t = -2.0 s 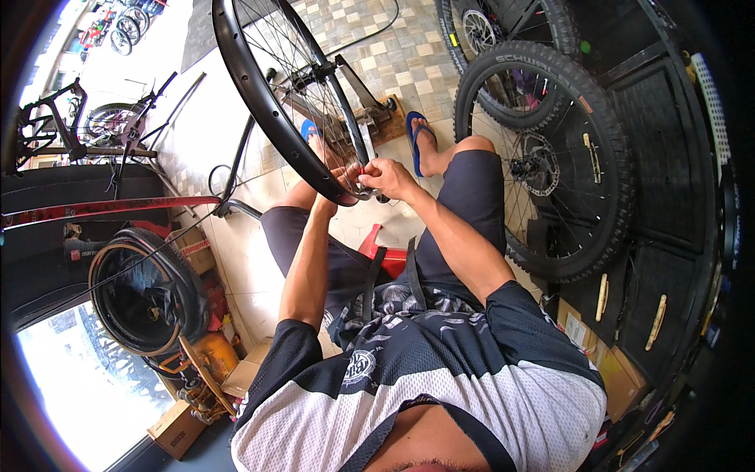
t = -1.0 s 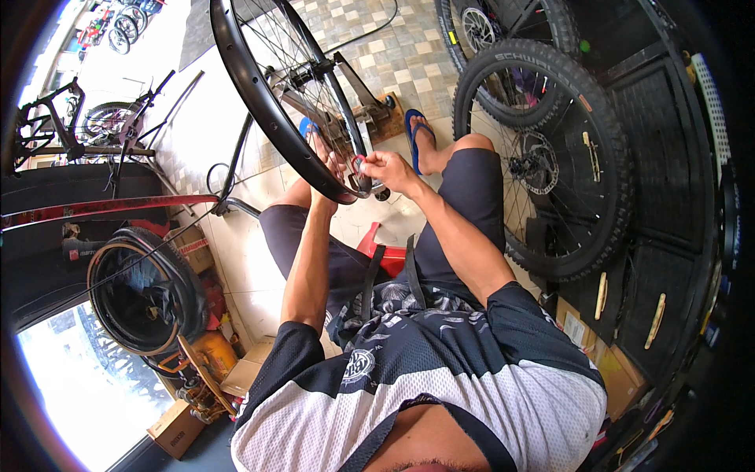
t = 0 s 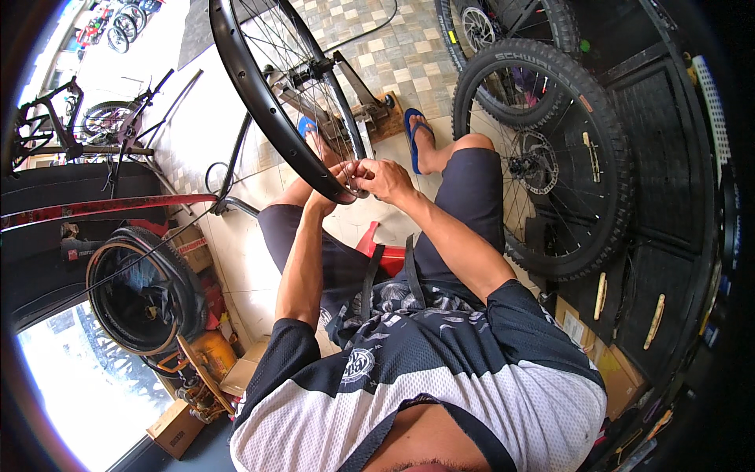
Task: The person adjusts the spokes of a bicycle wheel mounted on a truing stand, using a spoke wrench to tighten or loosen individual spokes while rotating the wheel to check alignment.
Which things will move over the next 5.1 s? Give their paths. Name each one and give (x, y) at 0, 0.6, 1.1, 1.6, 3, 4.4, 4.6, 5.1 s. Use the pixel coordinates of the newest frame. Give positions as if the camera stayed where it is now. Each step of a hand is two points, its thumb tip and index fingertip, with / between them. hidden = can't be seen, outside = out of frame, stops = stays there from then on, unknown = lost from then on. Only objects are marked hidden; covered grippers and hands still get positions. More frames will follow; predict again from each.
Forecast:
small red spoke wrench: (354, 173) (360, 174) (359, 171) (357, 176) (359, 172) (358, 174) (362, 174) (370, 159)
right hand: (356, 180)/(362, 175) (366, 177)/(365, 172) (360, 178)/(366, 175) (362, 178)/(364, 174) (364, 175)/(364, 173) (362, 177)/(362, 173) (365, 176)/(364, 174) (371, 164)/(377, 163)

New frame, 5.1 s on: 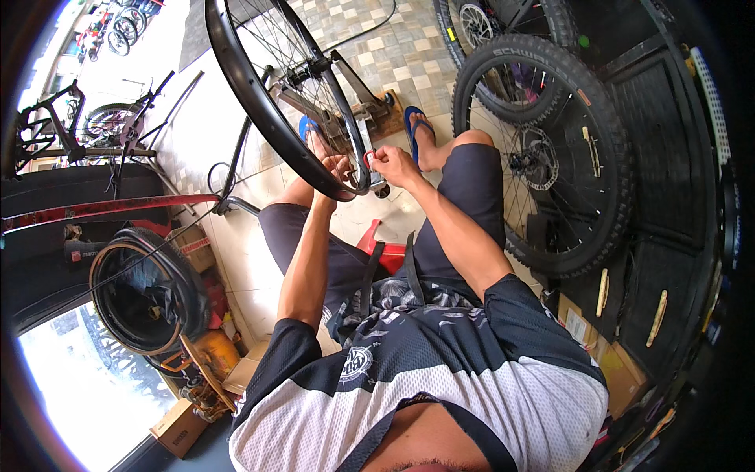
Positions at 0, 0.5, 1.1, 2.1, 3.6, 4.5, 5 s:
small red spoke wrench: (369, 157) (358, 167) (358, 172) (354, 173) (355, 172) (363, 164) (355, 172)
left hand: (347, 155)/(348, 160) (337, 159)/(342, 161) (357, 160)/(352, 173) (355, 163)/(353, 175) (348, 166)/(355, 175) (355, 153)/(358, 168) (355, 159)/(354, 173)
right hand: (370, 161)/(377, 160) (358, 175)/(365, 171) stops

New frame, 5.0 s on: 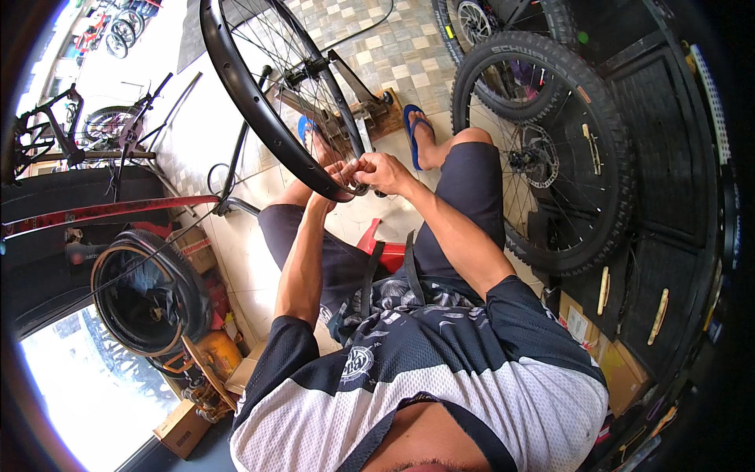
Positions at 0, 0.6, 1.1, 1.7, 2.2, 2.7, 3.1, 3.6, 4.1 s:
small red spoke wrench: (354, 171) (364, 155) (360, 165) (357, 171) (362, 164) (353, 172) (357, 172) (363, 154) (359, 165)
left hand: (354, 158)/(353, 172) (346, 154)/(348, 162) (338, 161)/(345, 163) (356, 161)/(348, 174) (352, 156)/(351, 165) (352, 162)/(354, 173) (357, 159)/(348, 173) (340, 152)/(344, 159) (334, 157)/(337, 160)
right hand: (358, 175)/(360, 173) (365, 163)/(372, 162) (358, 173)/(365, 171) (359, 175)/(356, 172) (363, 173)/(364, 170) (353, 177)/(360, 173) (358, 177)/(356, 172) (365, 161)/(371, 160) (357, 173)/(364, 171)

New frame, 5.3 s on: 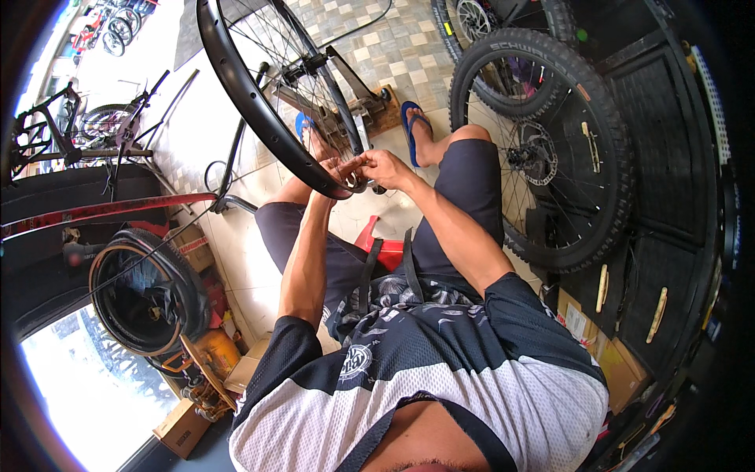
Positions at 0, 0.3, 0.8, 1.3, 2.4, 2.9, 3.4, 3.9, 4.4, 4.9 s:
small red spoke wrench: (359, 166) (359, 162) (349, 168) (358, 165) (356, 161) (349, 170) (358, 160) (349, 168) (356, 157) (374, 143)
left hand: (358, 158)/(352, 166) (354, 151)/(351, 163) (347, 157)/(354, 167) (356, 156)/(349, 169) (331, 155)/(339, 158) (351, 160)/(350, 170) (353, 152)/(350, 166) (351, 156)/(349, 171) (346, 150)/(347, 162) (329, 135)/(344, 139)
right hand: (358, 171)/(353, 166) (362, 170)/(363, 167) (351, 173)/(357, 167) (358, 170)/(355, 167) (355, 170)/(362, 167) (356, 174)/(359, 169) (361, 168)/(363, 166) (354, 175)/(358, 170) (363, 163)/(363, 160) (374, 150)/(382, 149)

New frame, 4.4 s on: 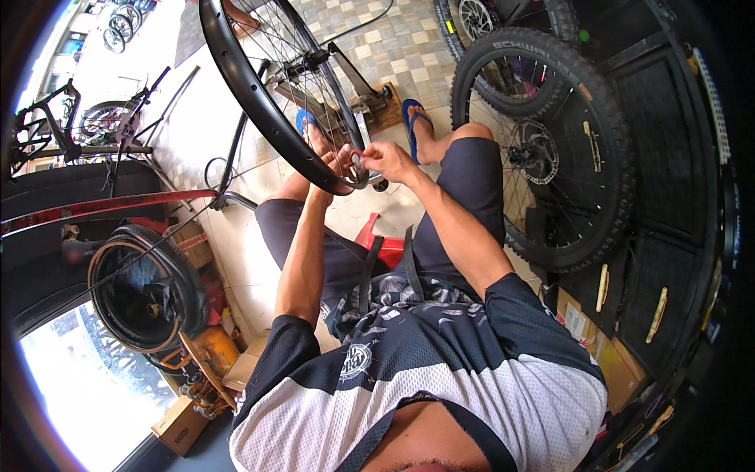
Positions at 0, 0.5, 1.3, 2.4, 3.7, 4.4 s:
black tireless spoked bicycle wheel: (283, 71) (284, 71) (296, 80) (321, 78) (308, 88) (317, 82)
small red spoke wrench: (357, 155) (376, 140) (386, 136) (415, 132) (407, 129) (409, 129)
left hand: (347, 147)/(348, 159) (331, 131)/(345, 136) (352, 132)/(354, 137) (330, 137)/(345, 147) (280, 139)/(303, 143) (303, 145)/(323, 152)
right hand: (364, 161)/(364, 157) (375, 147)/(383, 146) (383, 141)/(392, 141) (412, 134)/(407, 124) (408, 144)/(411, 137) (409, 145)/(412, 136)

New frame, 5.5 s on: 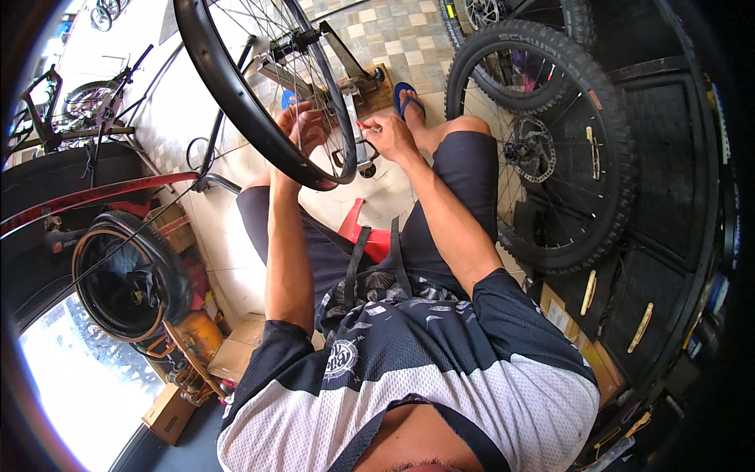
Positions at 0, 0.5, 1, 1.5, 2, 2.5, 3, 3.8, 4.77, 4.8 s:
small red spoke wrench: (362, 125) (349, 138) (339, 148) (344, 149) (345, 130) (339, 146) (337, 151) (332, 144) (339, 155) (339, 155)
left hand: (303, 114)/(307, 106) (290, 116)/(293, 119) (333, 137)/(334, 141) (340, 143)/(334, 158) (312, 134)/(320, 144) (330, 140)/(334, 141) (331, 143)/(333, 146) (309, 136)/(319, 146) (334, 148)/(333, 160) (335, 147)/(334, 161)
right hand: (364, 129)/(368, 125) (350, 146)/(356, 142) (342, 156)/(345, 151) (345, 156)/(342, 152) (348, 140)/(352, 138) (342, 153)/(347, 149) (340, 156)/(342, 152) (339, 146)/(338, 147) (339, 163)/(340, 156) (339, 162)/(340, 156)

